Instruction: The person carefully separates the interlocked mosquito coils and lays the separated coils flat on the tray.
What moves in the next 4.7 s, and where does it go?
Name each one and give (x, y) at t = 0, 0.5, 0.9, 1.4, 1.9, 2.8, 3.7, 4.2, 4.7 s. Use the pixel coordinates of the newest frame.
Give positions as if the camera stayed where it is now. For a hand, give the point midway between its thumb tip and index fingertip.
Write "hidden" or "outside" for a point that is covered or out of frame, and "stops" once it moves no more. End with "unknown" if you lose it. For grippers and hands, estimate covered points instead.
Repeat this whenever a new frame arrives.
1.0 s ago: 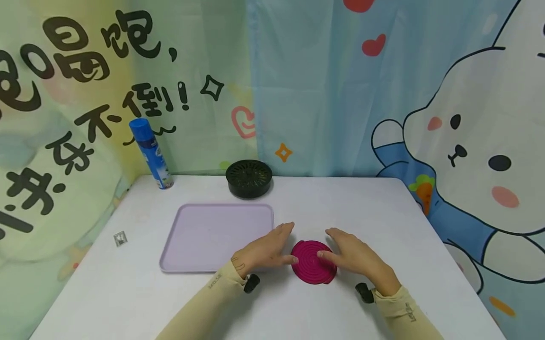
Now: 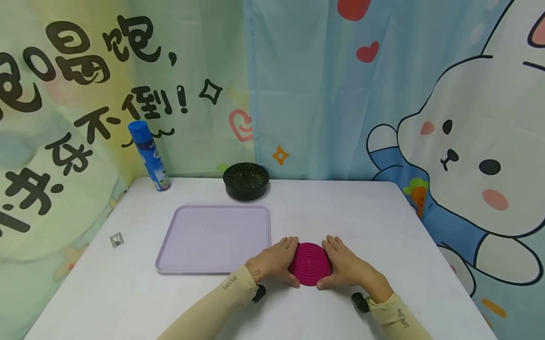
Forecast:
magenta spiral mosquito coil: (310, 263) (310, 264) (310, 264) (311, 264) (312, 264) (314, 263) (312, 248) (310, 246) (308, 238)
magenta spiral mosquito coil: (310, 263) (310, 264) (310, 264) (311, 264) (312, 264) (314, 263) (312, 248) (310, 246) (308, 238)
left hand: (305, 258) (306, 259) (306, 260) (305, 259) (306, 260) (307, 259) (299, 238) (298, 236) (295, 231)
right hand: (324, 260) (321, 262) (318, 256) (322, 247) (324, 244) (327, 241) (328, 229) stops

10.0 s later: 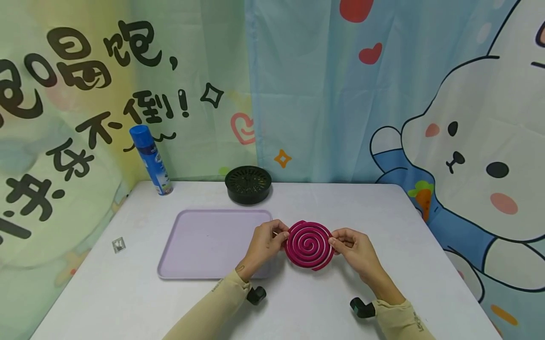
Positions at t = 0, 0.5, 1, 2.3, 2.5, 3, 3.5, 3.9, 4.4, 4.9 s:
magenta spiral mosquito coil: (307, 244) (305, 243) (298, 240) (271, 224) (268, 223) (257, 221) (244, 221) (230, 222) (220, 225) (208, 229)
magenta spiral mosquito coil: (310, 246) (309, 245) (306, 244) (306, 241) (306, 241) (304, 239) (302, 237) (297, 236) (286, 235) (277, 235)
left hand: (295, 232) (293, 231) (286, 228) (259, 219) (255, 218) (245, 218) (231, 220) (218, 223) (208, 227) (197, 230)
right hand: (334, 237) (334, 236) (331, 235) (331, 234) (330, 233) (329, 232) (326, 231) (320, 228) (310, 226) (300, 226)

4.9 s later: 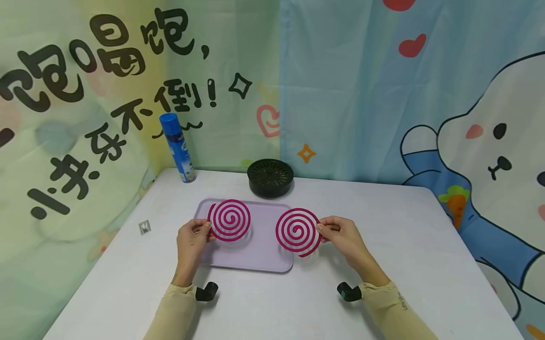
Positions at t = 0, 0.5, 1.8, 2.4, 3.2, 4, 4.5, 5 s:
magenta spiral mosquito coil: (230, 220) (228, 226) (234, 233) (233, 233) (228, 232) (218, 232) stops
magenta spiral mosquito coil: (298, 231) (292, 233) (286, 235) (286, 236) (281, 235) (269, 234) (265, 234) (263, 234)
left hand: (219, 221) (218, 226) (230, 227) (245, 229) (236, 232) (229, 231) (229, 230) (244, 228)
right hand: (323, 224) (316, 225) (309, 227) (309, 228) (304, 226) (292, 225) (288, 224) (285, 225)

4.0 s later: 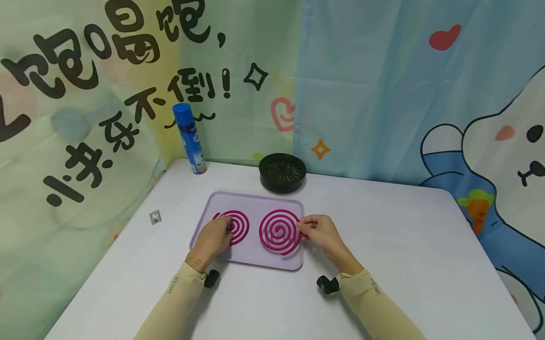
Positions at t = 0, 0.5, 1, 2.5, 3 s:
left hand: (239, 226) (239, 226) (255, 224) (266, 229) (266, 228)

